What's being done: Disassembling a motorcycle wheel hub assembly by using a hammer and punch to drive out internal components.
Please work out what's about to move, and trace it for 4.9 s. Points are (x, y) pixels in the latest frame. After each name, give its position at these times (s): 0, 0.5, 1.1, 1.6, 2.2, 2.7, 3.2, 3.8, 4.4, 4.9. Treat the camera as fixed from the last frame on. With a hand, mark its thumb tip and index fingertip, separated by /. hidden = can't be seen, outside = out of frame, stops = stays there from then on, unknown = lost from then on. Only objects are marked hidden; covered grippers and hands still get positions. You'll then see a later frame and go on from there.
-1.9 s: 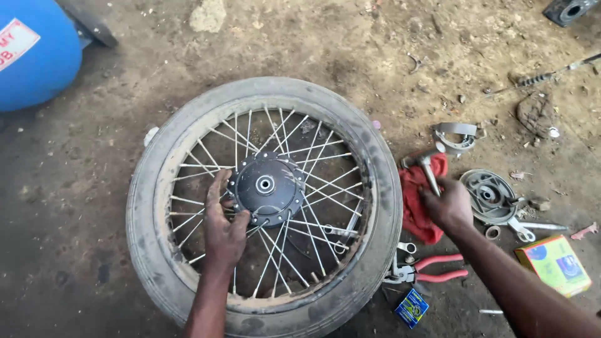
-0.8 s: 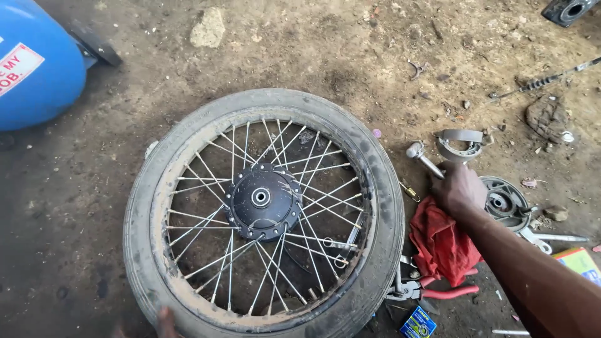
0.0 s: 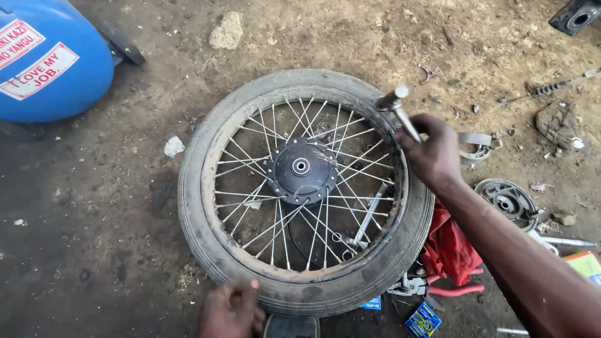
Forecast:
metal hammer: (404, 118) (303, 159) (322, 123) (371, 173) (358, 159) (313, 137) (311, 138) (313, 157) (299, 162) (294, 157)
cylindrical metal punch: hidden (290, 177) (296, 168) (296, 168) (294, 161) (290, 161) (290, 162) (287, 162) (283, 167) (277, 164)
left hand: (262, 279)/(258, 301) (303, 189)/(293, 163) (313, 172)/(303, 163) (310, 170)/(302, 160) (303, 161)/(298, 150) (302, 159)/(296, 151) (300, 160)/(295, 152) (296, 160)/(290, 149) (292, 163)/(287, 153) (291, 162)/(286, 150)
right hand: (396, 139)/(400, 126) (301, 175)/(302, 161) (325, 142)/(316, 132) (363, 185)/(365, 206) (362, 170)/(360, 197) (319, 152)/(311, 160) (315, 154)/(311, 148) (315, 166)/(317, 195) (301, 169)/(295, 168) (302, 165)/(301, 178)

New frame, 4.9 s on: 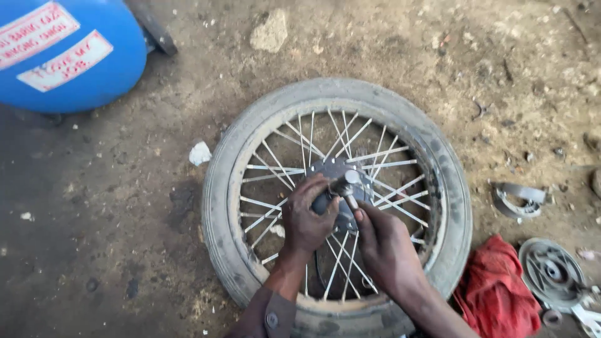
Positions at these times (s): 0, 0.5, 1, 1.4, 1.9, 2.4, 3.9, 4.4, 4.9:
metal hammer: (351, 201) (363, 197) (367, 192) (363, 200) (375, 201) (372, 199) (386, 151) (398, 149) (383, 196)
left hand: (340, 199)/(336, 185) (340, 198)/(336, 185) (340, 199)/(337, 186) (342, 197)/(336, 184) (343, 198)/(338, 185) (342, 196)/(338, 183) (349, 194)/(341, 183) (351, 192)/(344, 179) (352, 193)/(348, 179)
right hand: (362, 214)/(355, 225) (364, 205)/(356, 218) (369, 207)/(367, 231) (367, 211)/(358, 219) (374, 209)/(364, 209) (373, 205)/(380, 231) (400, 171)/(388, 195) (406, 169)/(405, 189) (392, 212)/(392, 237)

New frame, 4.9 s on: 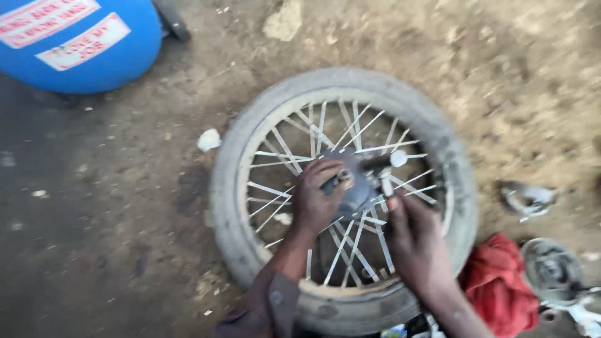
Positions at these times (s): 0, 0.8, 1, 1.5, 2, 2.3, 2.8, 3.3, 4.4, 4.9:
metal hammer: (387, 185) (373, 186) (450, 82) (460, 98) (383, 193) (389, 200) (381, 200) (384, 195) (397, 190) (378, 197)
cylindrical metal punch: (336, 180) (337, 188) (337, 184) (338, 184) (336, 181) (337, 185) (342, 188) (341, 186) (349, 184) (337, 182)
left hand: (355, 183)/(352, 169) (348, 190)/(341, 177) (348, 191)/(342, 179) (348, 190)/(342, 179) (347, 191)/(341, 171) (349, 188)/(342, 174) (359, 193)/(347, 174) (358, 192)/(350, 175) (358, 190)/(352, 178) (346, 187)/(344, 174)
right hand: (395, 201)/(394, 225) (374, 196)/(368, 206) (439, 128)/(422, 152) (449, 143)/(430, 167) (388, 206)/(395, 237) (391, 212)/(388, 238) (383, 217)/(372, 201) (390, 209)/(382, 213) (395, 207)/(401, 240) (381, 211)/(381, 238)

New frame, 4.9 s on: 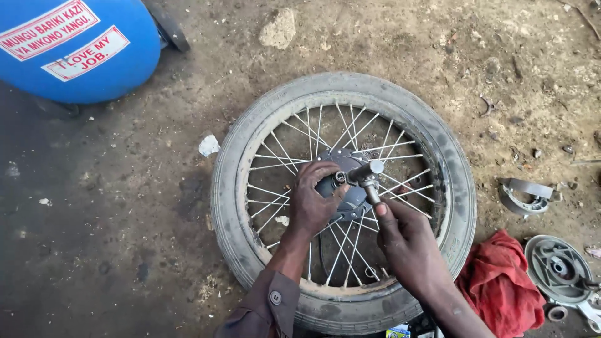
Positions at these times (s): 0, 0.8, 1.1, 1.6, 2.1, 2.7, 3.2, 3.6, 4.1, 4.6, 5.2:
metal hammer: (373, 193) (406, 117) (358, 189) (354, 185) (354, 197) (392, 202) (379, 195) (455, 85) (389, 141) (374, 160) (366, 193)
cylindrical metal punch: (333, 181) (332, 185) (326, 183) (322, 183) (325, 190) (334, 182) (334, 185) (337, 181) (334, 187) (332, 189) (332, 184)
right hand: (377, 207)/(377, 233) (407, 146)/(401, 167) (369, 200)/(373, 227) (369, 197)/(372, 221) (364, 201)/(378, 228) (396, 216)/(389, 236) (381, 215)/(372, 231) (448, 127)/(437, 153) (396, 162)/(392, 183) (384, 172)/(391, 208) (370, 208)/(365, 228)

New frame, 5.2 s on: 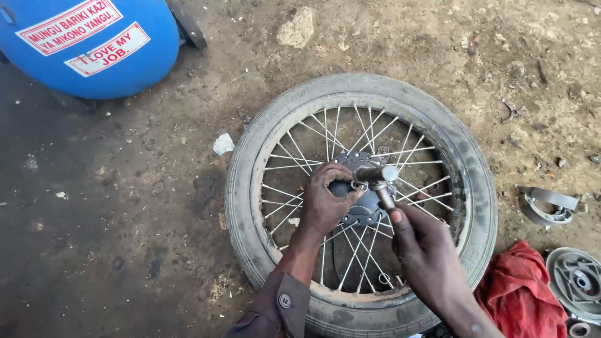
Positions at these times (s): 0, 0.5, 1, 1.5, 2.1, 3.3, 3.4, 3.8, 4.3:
metal hammer: (386, 198) (387, 192) (514, 181) (523, 51) (513, 121) (554, 105) (411, 184) (546, 88) (410, 186)
left hand: (361, 194)/(351, 182) (361, 193)/(350, 178) (362, 194)/(352, 184) (363, 193)/(352, 183) (363, 195)/(352, 183) (372, 193)/(362, 181) (373, 192)/(362, 181) (372, 192)/(360, 184) (371, 187)/(363, 178)
right hand: (391, 214)/(384, 234) (390, 211)/(377, 213) (569, 108)/(515, 157) (508, 120)/(494, 125) (465, 182)/(461, 136) (507, 169)/(493, 132) (433, 206)/(420, 205) (531, 142)/(491, 100) (416, 210)/(406, 191)

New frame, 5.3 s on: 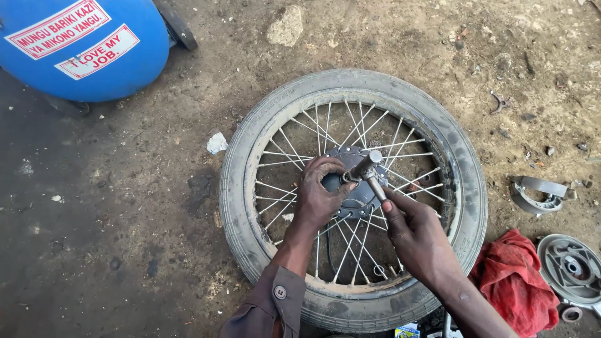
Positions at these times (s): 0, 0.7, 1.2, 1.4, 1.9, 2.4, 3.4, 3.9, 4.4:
metal hammer: (377, 187) (391, 163) (562, 26) (399, 176) (519, 85) (406, 200) (413, 223) (376, 191) (371, 211)
cylindrical metal punch: (341, 179) (342, 180) (340, 186) (343, 178) (341, 180) (339, 182) (342, 182) (339, 184) (337, 193)
right hand: (385, 203)/(378, 186) (395, 188)/(384, 167) (557, 51)/(505, 70) (425, 208)/(413, 190) (467, 153)/(452, 134) (412, 215)/(396, 226) (418, 238)/(399, 243) (386, 211)/(372, 184) (381, 219)/(376, 209)

